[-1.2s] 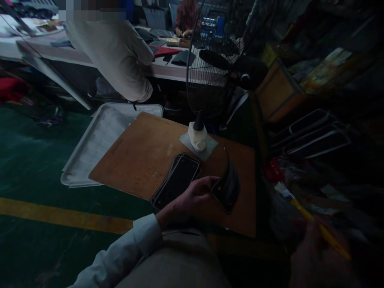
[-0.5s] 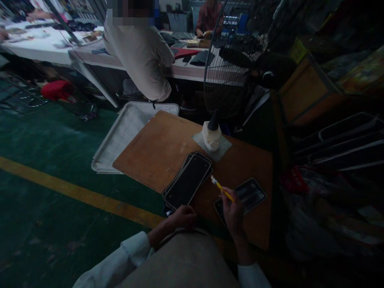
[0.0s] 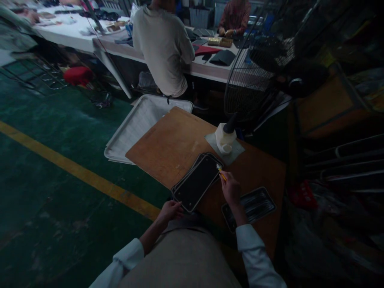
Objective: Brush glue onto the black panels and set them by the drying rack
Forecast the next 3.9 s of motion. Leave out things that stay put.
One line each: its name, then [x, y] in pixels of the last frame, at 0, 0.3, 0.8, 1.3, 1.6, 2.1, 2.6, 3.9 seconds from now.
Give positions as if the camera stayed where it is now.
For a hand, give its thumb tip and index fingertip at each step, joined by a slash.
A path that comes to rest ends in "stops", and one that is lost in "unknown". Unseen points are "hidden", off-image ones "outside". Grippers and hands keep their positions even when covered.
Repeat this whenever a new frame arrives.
yellow-handled glue brush: [223, 174] [208, 193] [214, 181] [209, 185] [214, 170] [198, 193] [187, 204] [190, 181]
right hand: [221, 176]/[219, 172] [209, 194]/[207, 190] [213, 184]/[211, 181] [209, 189]/[206, 187] [212, 172]/[211, 169] [200, 196]/[197, 194] [190, 207]/[186, 205] [192, 185]/[189, 183]

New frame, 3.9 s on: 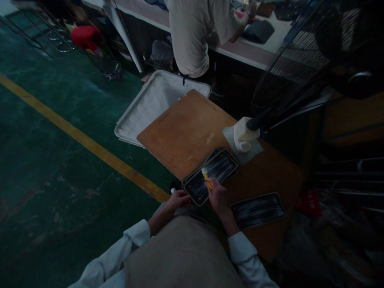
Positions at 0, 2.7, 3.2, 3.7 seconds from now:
yellow-handled glue brush: [208, 180] [269, 174] hidden hidden
black rectangular panel: [257, 210] [244, 242] outside outside
black rectangular panel: [211, 177] hidden hidden outside
right hand: [208, 183]/[204, 180] outside/[250, 282] outside outside

